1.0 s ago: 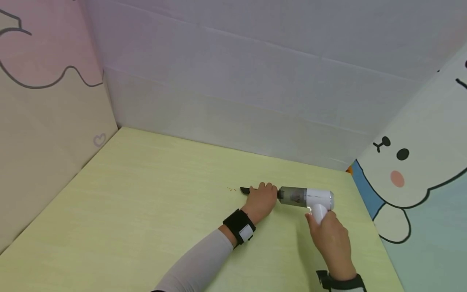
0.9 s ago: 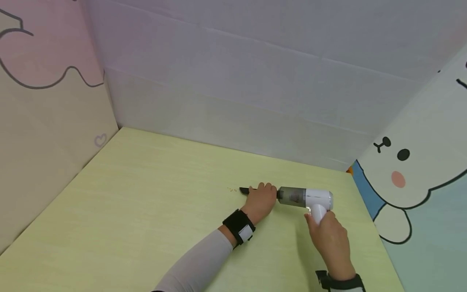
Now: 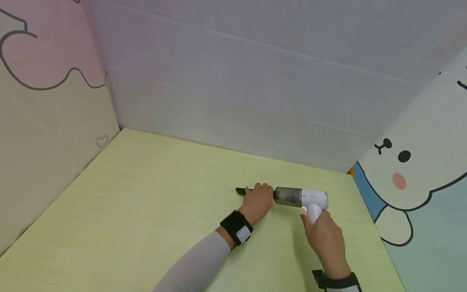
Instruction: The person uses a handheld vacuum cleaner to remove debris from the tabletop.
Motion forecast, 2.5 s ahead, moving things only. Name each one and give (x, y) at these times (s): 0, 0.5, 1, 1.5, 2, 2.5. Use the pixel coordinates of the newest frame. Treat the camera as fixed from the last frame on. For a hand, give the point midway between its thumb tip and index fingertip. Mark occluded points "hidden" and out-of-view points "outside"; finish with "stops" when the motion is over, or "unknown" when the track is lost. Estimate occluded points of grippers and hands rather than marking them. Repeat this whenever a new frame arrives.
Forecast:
white handheld vacuum cleaner: (298, 197) (297, 196) (295, 196) (292, 195) (289, 194) (286, 191)
left hand: (267, 193) (266, 193) (264, 193) (262, 191) (258, 191) (254, 187)
right hand: (311, 219) (310, 219) (308, 218) (305, 217) (301, 215) (296, 211)

